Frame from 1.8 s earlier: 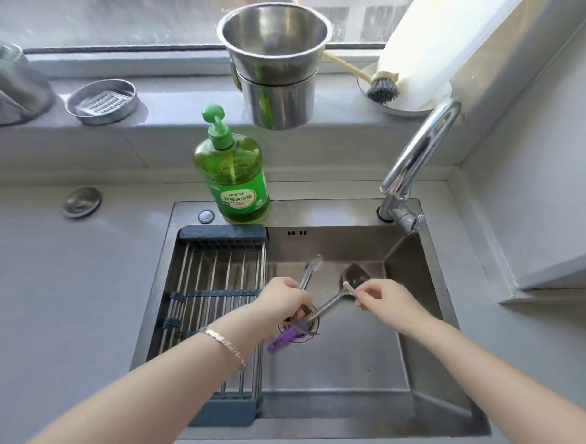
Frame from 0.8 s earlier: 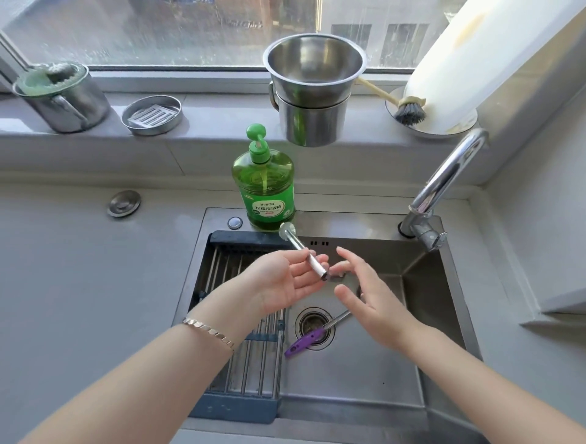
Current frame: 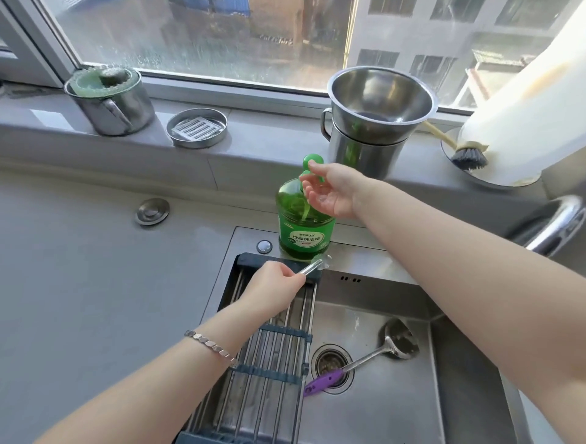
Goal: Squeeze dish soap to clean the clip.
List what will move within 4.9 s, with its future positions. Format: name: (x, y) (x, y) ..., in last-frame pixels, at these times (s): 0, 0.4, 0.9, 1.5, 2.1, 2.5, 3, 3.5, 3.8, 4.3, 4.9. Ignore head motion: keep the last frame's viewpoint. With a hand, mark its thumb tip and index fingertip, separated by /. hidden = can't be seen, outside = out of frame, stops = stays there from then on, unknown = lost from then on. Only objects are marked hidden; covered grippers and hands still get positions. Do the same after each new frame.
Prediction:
metal tongs: (307, 271) (306, 274) (301, 270) (353, 310) (370, 346) (383, 346) (377, 364) (384, 375) (380, 368) (397, 373) (395, 365)
left hand: (301, 272)/(301, 281) (303, 279)/(301, 286) (298, 275)/(297, 285) (353, 324)/(348, 326) (364, 362)/(366, 366) (368, 376)/(373, 376) (367, 392)/(372, 390) (364, 401)/(369, 397) (361, 392)/(368, 393) (375, 398)/(389, 394) (378, 387)/(369, 389)
right hand: (306, 164)/(301, 181) (312, 160)/(311, 174) (313, 158)/(309, 175) (349, 325)/(359, 266) (361, 387)/(366, 304) (350, 426)/(352, 335) (367, 379)/(369, 331) (402, 328)/(406, 338) (387, 346)/(394, 345) (371, 359)/(368, 370) (378, 359)/(380, 349)

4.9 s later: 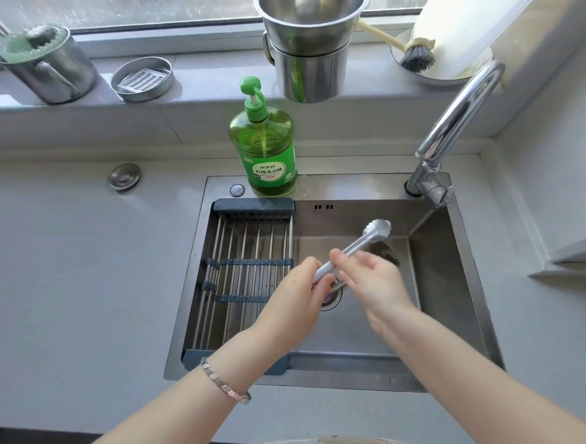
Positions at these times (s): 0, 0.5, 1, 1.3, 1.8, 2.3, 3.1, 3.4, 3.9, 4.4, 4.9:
metal tongs: (346, 254) (332, 257) (343, 239) (347, 240) (338, 255) (336, 256) (322, 266) (323, 270) (339, 264) stops
left hand: (330, 270)/(325, 276) (325, 290)/(328, 283) (334, 287)/(344, 258) (302, 232)/(332, 249) (307, 253)/(309, 267) (309, 252)/(309, 271) (332, 278)/(310, 294) (333, 290)/(311, 304) (341, 302)/(331, 284) (327, 295)/(322, 309) (325, 295)/(316, 308)
right hand: (330, 250)/(338, 247) (332, 279)/(328, 224) (298, 308)/(288, 245) (299, 295)/(302, 236) (317, 309)/(312, 238) (355, 267)/(342, 223) (327, 348)/(321, 272) (380, 250)/(373, 256) (365, 271)/(357, 272) (394, 257)/(382, 255) (349, 307)/(358, 275)

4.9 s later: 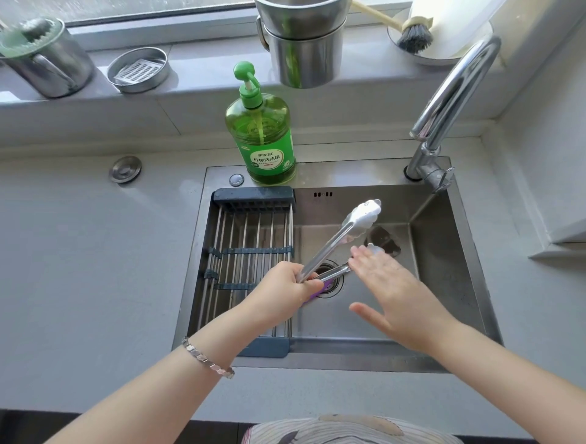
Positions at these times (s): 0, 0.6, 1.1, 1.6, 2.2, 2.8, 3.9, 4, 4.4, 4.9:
metal tongs: (334, 249) (331, 246) (333, 243) (325, 239) (331, 249) (331, 253) (258, 185) (258, 186) (258, 187) (276, 193)
left hand: (322, 278)/(314, 291) (319, 272)/(311, 292) (320, 303)/(321, 292) (312, 310)/(321, 291) (320, 309)/(322, 288) (322, 311)/(321, 290) (262, 211)/(263, 215) (263, 211)/(264, 215) (260, 216)/(263, 221) (282, 215)/(281, 219)
right hand: (346, 289)/(356, 259) (357, 271)/(361, 249) (315, 307)/(314, 274) (323, 282)/(323, 255) (365, 224)/(372, 208) (344, 249)/(344, 250) (234, 77)/(230, 80) (235, 79)/(231, 82) (235, 81)/(232, 85) (277, 115)/(257, 139)

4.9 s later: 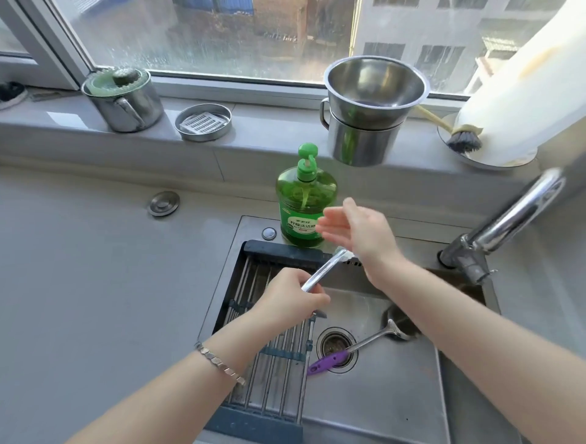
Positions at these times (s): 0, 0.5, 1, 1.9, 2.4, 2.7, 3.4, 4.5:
metal tongs: (324, 270) (377, 314) (399, 324) (391, 341) (391, 352) (383, 355) (401, 340) (398, 330)
left hand: (328, 295)/(325, 298) (369, 359)/(366, 354) (372, 364)/(371, 370) (363, 375)/(367, 380) (359, 377)/(364, 389) (366, 395)/(376, 391) (410, 365)/(392, 318) (369, 339)/(388, 346)
right hand: (342, 200)/(319, 218) (358, 353)/(356, 282) (359, 392)/(365, 312) (409, 311)/(413, 299) (402, 306)/(410, 323) (398, 319)/(408, 321) (349, 414)/(340, 326) (363, 414)/(351, 325)

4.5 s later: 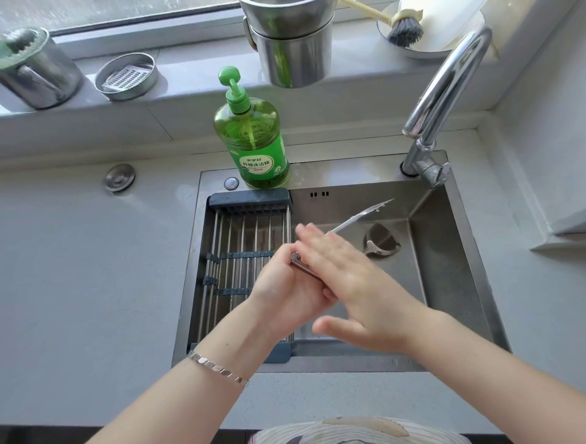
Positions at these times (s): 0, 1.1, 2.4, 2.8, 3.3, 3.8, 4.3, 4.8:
metal tongs: (337, 232) (322, 258) (351, 240) (337, 251) (336, 246) (334, 245) (335, 242) (325, 236)
left hand: (313, 246)/(328, 247) (328, 274)/(309, 284) (354, 289)/(332, 245) (332, 276)/(333, 283) (327, 278)/(324, 296) (327, 277)/(326, 292) (329, 285)/(333, 286) (330, 307)/(332, 282)
right hand: (297, 304)/(295, 239) (330, 296)/(334, 240) (387, 234)/(374, 243) (354, 246)/(356, 245) (399, 216)/(390, 215) (349, 280)/(358, 251) (319, 305)/(322, 269) (309, 305)/(307, 267)

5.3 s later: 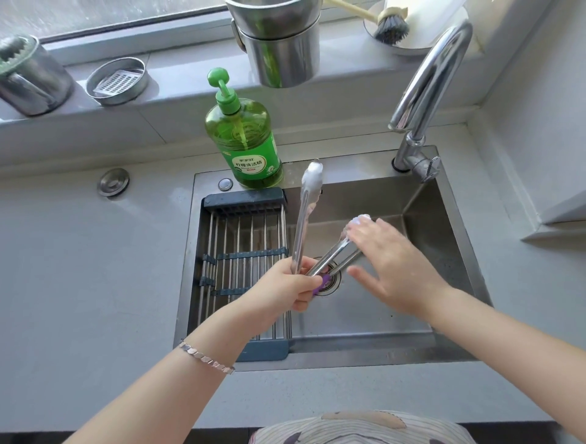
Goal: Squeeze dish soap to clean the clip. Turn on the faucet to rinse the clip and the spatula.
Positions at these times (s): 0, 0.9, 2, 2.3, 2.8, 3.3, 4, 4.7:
metal tongs: (317, 233) (353, 194) (352, 205) (346, 218) (346, 214) (364, 188) (349, 190) (336, 204)
chrome faucet handle: (428, 168) (434, 153) (431, 166) stops
left hand: (321, 283)/(328, 278) (353, 211)/(354, 217) (352, 219)/(349, 229) (352, 228)/(339, 252) (343, 222)/(342, 254) (368, 169)/(362, 209) (342, 202)/(343, 207) (319, 211)/(325, 218)
right hand: (343, 257)/(350, 233) (428, 149)/(422, 172) (389, 170)/(379, 190) (351, 175)/(343, 191) (356, 171)/(344, 185) (360, 172)/(354, 177) (359, 170)/(361, 170) (382, 180)/(361, 180)

